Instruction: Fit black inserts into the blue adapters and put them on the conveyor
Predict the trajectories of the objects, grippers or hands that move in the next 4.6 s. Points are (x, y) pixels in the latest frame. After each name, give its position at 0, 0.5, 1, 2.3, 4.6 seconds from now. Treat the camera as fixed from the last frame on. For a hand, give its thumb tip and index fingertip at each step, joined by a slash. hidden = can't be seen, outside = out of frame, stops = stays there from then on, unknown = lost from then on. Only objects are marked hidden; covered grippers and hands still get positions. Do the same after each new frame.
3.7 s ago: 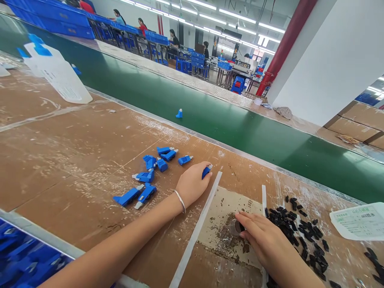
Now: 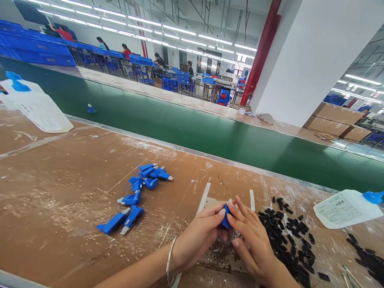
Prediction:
blue adapter with white tip: (226, 216) (218, 207) (207, 195) (205, 197) (156, 174)
white glue bottle with blue nozzle: (344, 209) (344, 209) hidden (285, 214) (332, 203)
left hand: (231, 212)/(241, 212) (227, 205)/(229, 204) (215, 191)/(216, 191) (215, 193)/(213, 193) (180, 174)/(183, 169)

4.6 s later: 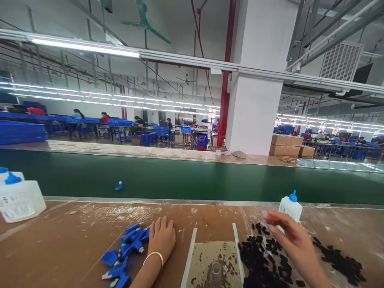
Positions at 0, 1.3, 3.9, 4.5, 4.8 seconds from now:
blue adapter with white tip: (119, 186) (119, 186) (119, 186) (119, 186) (176, 182)
left hand: (169, 228)/(171, 223) (234, 246)/(235, 248) (185, 201)/(181, 201) (174, 193)/(167, 191) (174, 186)/(170, 186)
right hand: (259, 219)/(259, 213) (237, 245)/(235, 233) (236, 248)/(236, 228) (239, 253)/(236, 229) unknown

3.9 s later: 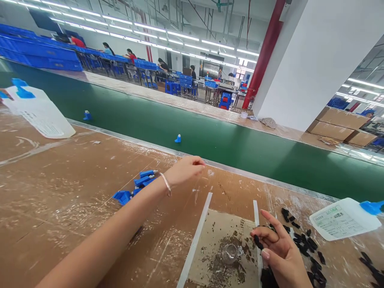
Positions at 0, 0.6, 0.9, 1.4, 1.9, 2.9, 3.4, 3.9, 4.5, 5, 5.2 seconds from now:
blue adapter with white tip: (178, 139) (178, 139) (192, 137) (247, 203) (240, 262) (239, 262) (237, 262) (236, 256) (200, 194) (180, 189) (173, 187)
small black insert: (258, 242) (260, 240) (264, 242) (273, 247) (251, 263) (249, 264) (245, 261) (242, 259) hidden hidden hidden
left hand: (201, 162)/(196, 159) (190, 147)/(183, 144) (191, 140)/(187, 138) (238, 200)/(235, 199) (240, 261)/(244, 256) (241, 266)/(241, 260) (241, 264)/(242, 259) (238, 250)/(245, 253) (201, 198)/(201, 196) (194, 194)/(195, 184) (204, 206)/(207, 201)
right hand: (265, 248)/(262, 213) (261, 245)/(270, 226) unknown

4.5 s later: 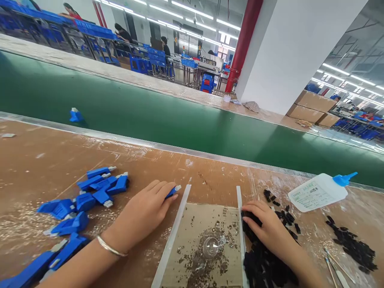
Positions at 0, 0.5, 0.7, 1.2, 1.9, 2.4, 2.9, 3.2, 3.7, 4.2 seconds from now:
blue adapter with white tip: (172, 191) (146, 187) (135, 185) stops
small black insert: hidden hidden hidden (245, 224) (222, 247) stops
left hand: (174, 195)/(176, 191) (166, 191)/(168, 179) (179, 204)/(184, 196) (179, 207)/(186, 202) stops
right hand: (247, 215)/(241, 212) (247, 220)/(234, 215) (246, 220)/(234, 217) (246, 224)/(240, 222) (229, 250)/(223, 228) (227, 250)/(224, 223) (226, 250)/(220, 227) (227, 251)/(222, 226) (229, 247)/(227, 222) (227, 248)/(226, 223)

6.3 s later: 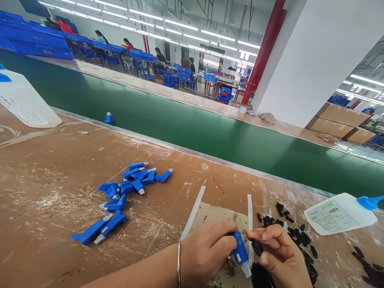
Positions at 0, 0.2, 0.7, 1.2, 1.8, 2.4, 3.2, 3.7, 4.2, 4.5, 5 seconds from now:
blue adapter with white tip: hidden (242, 258) (238, 252) (234, 254) (203, 197) (177, 182) (154, 178) stops
small black insert: (257, 247) (249, 257) (244, 261) hidden hidden hidden hidden hidden hidden hidden hidden
small black insert: hidden hidden hidden hidden hidden hidden (256, 228) (233, 247) (231, 248) (229, 248) (243, 243)
right hand: (264, 256)/(263, 243) (255, 269)/(255, 260) (249, 272)/(243, 260) outside/(234, 253) (276, 213)/(270, 208) (264, 221)/(254, 216) (258, 226)/(252, 224) (238, 253)/(230, 237) (238, 254)/(233, 228) (237, 256)/(232, 229) (246, 245)/(247, 217)

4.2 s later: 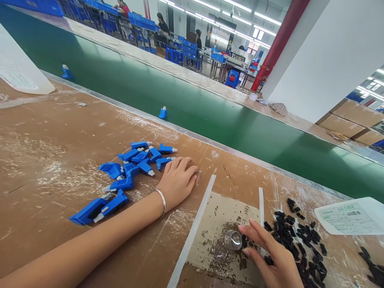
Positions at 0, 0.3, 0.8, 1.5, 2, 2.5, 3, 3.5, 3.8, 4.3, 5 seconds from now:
blue adapter with white tip: (163, 114) (163, 114) (163, 114) (163, 114) (163, 114) (163, 114) (212, 123) (223, 124) (242, 143) (224, 189) (238, 246)
small black insert: (244, 241) (243, 241) (256, 236) (264, 229) (243, 242) (254, 239) (271, 224) (261, 234) (247, 243) (243, 243) (264, 237)
left hand: (193, 174)/(196, 172) (193, 174)/(196, 173) (192, 173)/(197, 170) (193, 140)/(193, 128) (189, 129)/(182, 117) (192, 128)/(183, 117) (197, 130)/(188, 117) (211, 132)/(209, 130) (222, 149)/(222, 146) (223, 196)/(223, 186) (226, 229)/(244, 232)
right hand: (251, 247)/(248, 222) (250, 248)/(248, 222) (259, 239)/(261, 211) (268, 234)/(267, 207) (254, 244)/(252, 219) (262, 237)/(264, 212) (281, 229)/(270, 207) (262, 237)/(261, 211) (253, 246)/(256, 222) (253, 247)/(248, 223) (271, 244)/(265, 213)

